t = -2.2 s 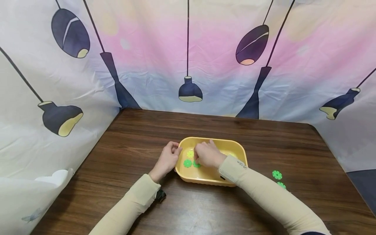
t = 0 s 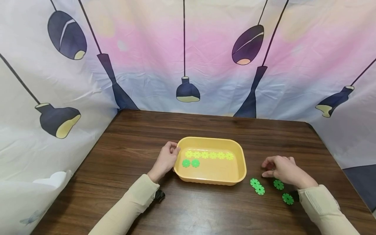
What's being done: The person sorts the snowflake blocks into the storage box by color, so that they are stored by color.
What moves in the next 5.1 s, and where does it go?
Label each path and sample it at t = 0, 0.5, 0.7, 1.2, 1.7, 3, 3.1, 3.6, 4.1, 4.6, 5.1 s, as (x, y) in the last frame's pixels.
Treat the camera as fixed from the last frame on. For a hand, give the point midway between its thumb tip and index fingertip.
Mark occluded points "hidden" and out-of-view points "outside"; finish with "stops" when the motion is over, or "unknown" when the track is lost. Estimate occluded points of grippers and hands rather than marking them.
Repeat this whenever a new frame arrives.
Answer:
green snowflake block: (274, 172) (274, 172) (274, 172) (273, 173) (273, 172) (273, 172) (273, 172) (268, 170) (255, 154) (237, 147) (218, 150)
right hand: (258, 173) (262, 174) (267, 174) (269, 175) (268, 174) (269, 174) (269, 174) (264, 170) (252, 155) (233, 149) (215, 152)

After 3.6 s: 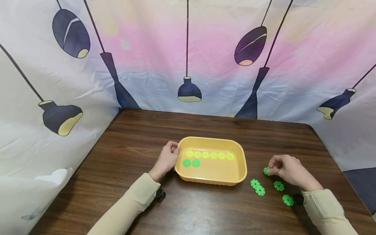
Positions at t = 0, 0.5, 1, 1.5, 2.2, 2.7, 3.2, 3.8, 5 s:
green snowflake block: (268, 171) (256, 155) (238, 148) (219, 150) (207, 162) (207, 164) stops
right hand: (265, 171) (253, 155) (234, 149) (216, 152) (204, 163) (204, 164) (202, 163) (199, 165) (252, 152)

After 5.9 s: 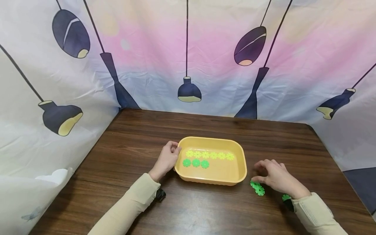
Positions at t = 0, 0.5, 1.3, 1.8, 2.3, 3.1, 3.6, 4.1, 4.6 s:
green snowflake block: (260, 191) (260, 191) (260, 191) (260, 186) (260, 187) (260, 187) (260, 170) (249, 155) (231, 156)
right hand: (249, 175) (246, 182) (249, 185) (250, 183) (252, 183) (253, 183) (255, 168) (246, 154) (227, 155)

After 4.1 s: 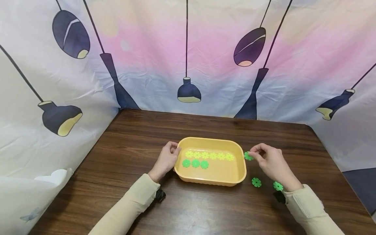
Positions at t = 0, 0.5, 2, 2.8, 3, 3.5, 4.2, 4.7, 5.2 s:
green snowflake block: (248, 156) (231, 157) (214, 167) stops
right hand: (246, 155) (227, 155) (209, 163) (211, 166) (212, 163) (235, 153) (258, 169) (258, 174) (253, 176)

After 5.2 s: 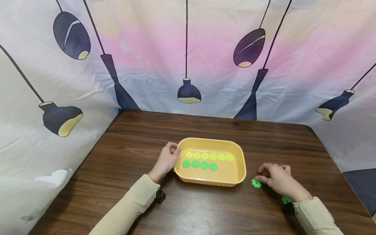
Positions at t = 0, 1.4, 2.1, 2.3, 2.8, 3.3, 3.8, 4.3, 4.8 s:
green snowflake block: (256, 183) (256, 180) (257, 180) (256, 181) (257, 181) (254, 166) (243, 158) (226, 164) (222, 167)
right hand: (253, 176) (251, 184) (251, 182) (251, 182) (252, 181) (251, 166) (239, 159) (222, 166) (217, 166)

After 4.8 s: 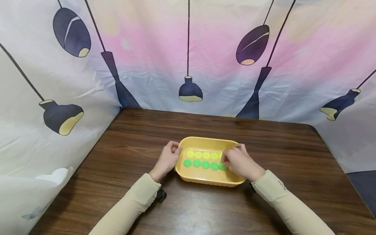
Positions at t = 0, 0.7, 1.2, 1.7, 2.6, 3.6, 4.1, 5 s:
right hand: (219, 165) (220, 165) (220, 165) (223, 161) (261, 166) (277, 188) (277, 188) (275, 185)

